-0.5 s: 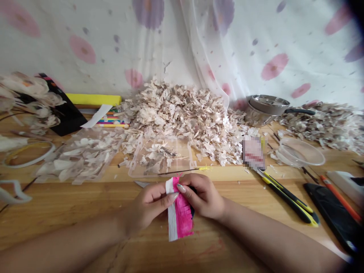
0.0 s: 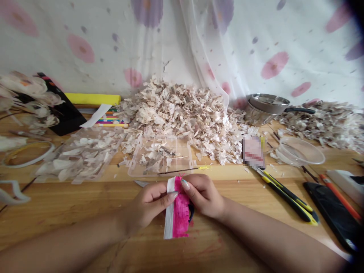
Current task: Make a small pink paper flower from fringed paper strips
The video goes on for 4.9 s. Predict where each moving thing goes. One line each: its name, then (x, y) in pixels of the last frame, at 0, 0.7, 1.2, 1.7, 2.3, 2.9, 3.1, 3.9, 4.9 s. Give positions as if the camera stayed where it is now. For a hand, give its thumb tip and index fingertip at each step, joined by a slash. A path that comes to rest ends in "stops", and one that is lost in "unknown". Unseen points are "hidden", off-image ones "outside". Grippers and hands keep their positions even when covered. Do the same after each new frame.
pink and white fringed paper strip: (177, 208) (177, 207) (177, 206) (176, 202) (176, 203) (175, 199) (174, 198) (173, 199) (174, 201)
left hand: (178, 195)/(187, 194) (177, 193)/(186, 193) (176, 194)/(181, 198) (174, 189)/(183, 182) (175, 190)/(182, 188) (172, 185)/(180, 180) (170, 185)/(178, 182) (170, 185)/(178, 182) (173, 187)/(181, 183)
right hand: (181, 186)/(189, 199) (179, 186)/(184, 197) (178, 184)/(188, 196) (183, 173)/(180, 188) (180, 183)/(181, 193) (179, 184)/(180, 189) (177, 189)/(179, 190) (179, 190)/(177, 189) (179, 184)/(180, 192)

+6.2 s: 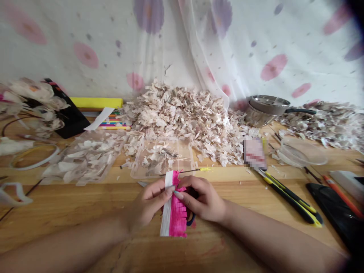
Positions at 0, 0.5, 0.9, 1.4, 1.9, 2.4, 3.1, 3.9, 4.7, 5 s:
pink and white fringed paper strip: (174, 204) (173, 204) (172, 205) (172, 205) (171, 205) (170, 205) (171, 204) (172, 204) (167, 207) (167, 207)
left hand: (175, 188)/(184, 183) (174, 188)/(182, 184) (174, 189)/(182, 185) (174, 188)/(183, 183) (173, 188)/(182, 182) (174, 188)/(182, 181) (174, 188)/(181, 181) (175, 188)/(183, 186) (170, 190)/(179, 195) (168, 188)/(178, 193)
right hand: (177, 197)/(177, 194) (177, 198)/(177, 194) (177, 198)/(177, 193) (176, 199)/(177, 192) (176, 197)/(175, 189) (174, 198)/(173, 191) (174, 193)/(174, 189) (179, 191)/(178, 192) (169, 121)/(171, 123) (163, 120)/(166, 119)

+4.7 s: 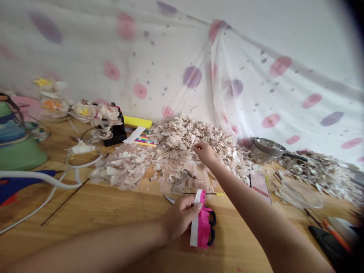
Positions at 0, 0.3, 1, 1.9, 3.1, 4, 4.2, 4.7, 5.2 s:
pink and white fringed paper strip: (200, 219) (200, 219) (200, 220) (200, 212) (199, 215) (200, 216) (200, 216) (207, 222) (206, 220)
left hand: (208, 204)/(206, 212) (206, 202)/(205, 211) (207, 204)/(201, 214) (201, 197)/(203, 202) (201, 201)/(204, 199) (203, 202)/(205, 202) (204, 203)/(206, 203) (207, 209)/(204, 209) (207, 209)/(201, 217)
right hand: (193, 148)/(193, 149) (185, 145)/(187, 144) (202, 140)/(201, 141) (209, 192)/(205, 200) (206, 207)/(202, 203) (206, 207)/(204, 204) (205, 207)/(204, 205) (210, 209)/(207, 209) (206, 202)/(205, 206)

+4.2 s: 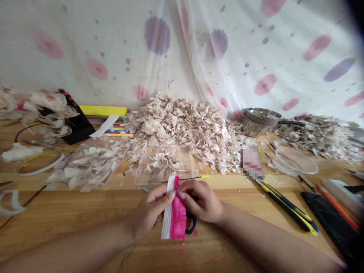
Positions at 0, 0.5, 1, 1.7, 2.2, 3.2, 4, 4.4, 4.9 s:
pink and white fringed paper strip: (174, 208) (180, 214) (180, 212) (178, 219) (179, 216) (183, 211) (180, 211) (177, 211) (179, 208)
left hand: (178, 192)/(185, 190) (179, 200)/(181, 198) (180, 199)/(177, 207) (177, 202)/(179, 201) (178, 199)/(177, 206) (182, 198)/(177, 210) (178, 197)/(175, 208) (175, 196)/(175, 203) (180, 195)/(180, 200)
right hand: (181, 196)/(179, 194) (184, 199)/(180, 199) (179, 192)/(179, 196) (180, 203)/(177, 196) (179, 199)/(179, 194) (182, 197)/(175, 189) (182, 191)/(180, 190) (179, 199)/(181, 195) (181, 188)/(184, 197)

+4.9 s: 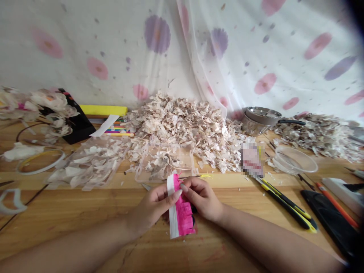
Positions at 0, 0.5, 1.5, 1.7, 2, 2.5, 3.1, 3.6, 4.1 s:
pink and white fringed paper strip: (179, 206) (181, 203) (179, 205) (179, 205) (176, 201) (174, 196) (172, 220) stops
left hand: (181, 193)/(181, 198) (183, 196)/(179, 200) (181, 191)/(183, 188) (181, 192)/(182, 188) (179, 188)/(179, 186) (180, 185)/(180, 180) (180, 199)/(184, 202) stops
right hand: (182, 187)/(184, 195) (182, 185)/(185, 191) (184, 184)/(186, 193) (184, 183)/(186, 194) (183, 187)/(184, 188) (189, 187)/(183, 183) (188, 200)/(182, 192) (186, 206)/(178, 191) (184, 208)/(179, 199)

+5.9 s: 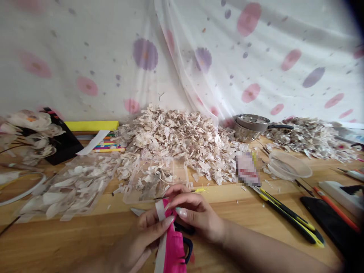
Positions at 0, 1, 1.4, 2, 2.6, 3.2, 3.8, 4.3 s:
pink and white fringed paper strip: (169, 239) (169, 225) (167, 222) (166, 220) (166, 219) (166, 217) stops
right hand: (181, 215)/(171, 211) (172, 203)/(173, 205) (171, 204)/(173, 203) (171, 206)/(174, 203) (169, 210)/(165, 215) (168, 214)/(166, 212) (168, 209)/(169, 210) (168, 214)/(166, 209)

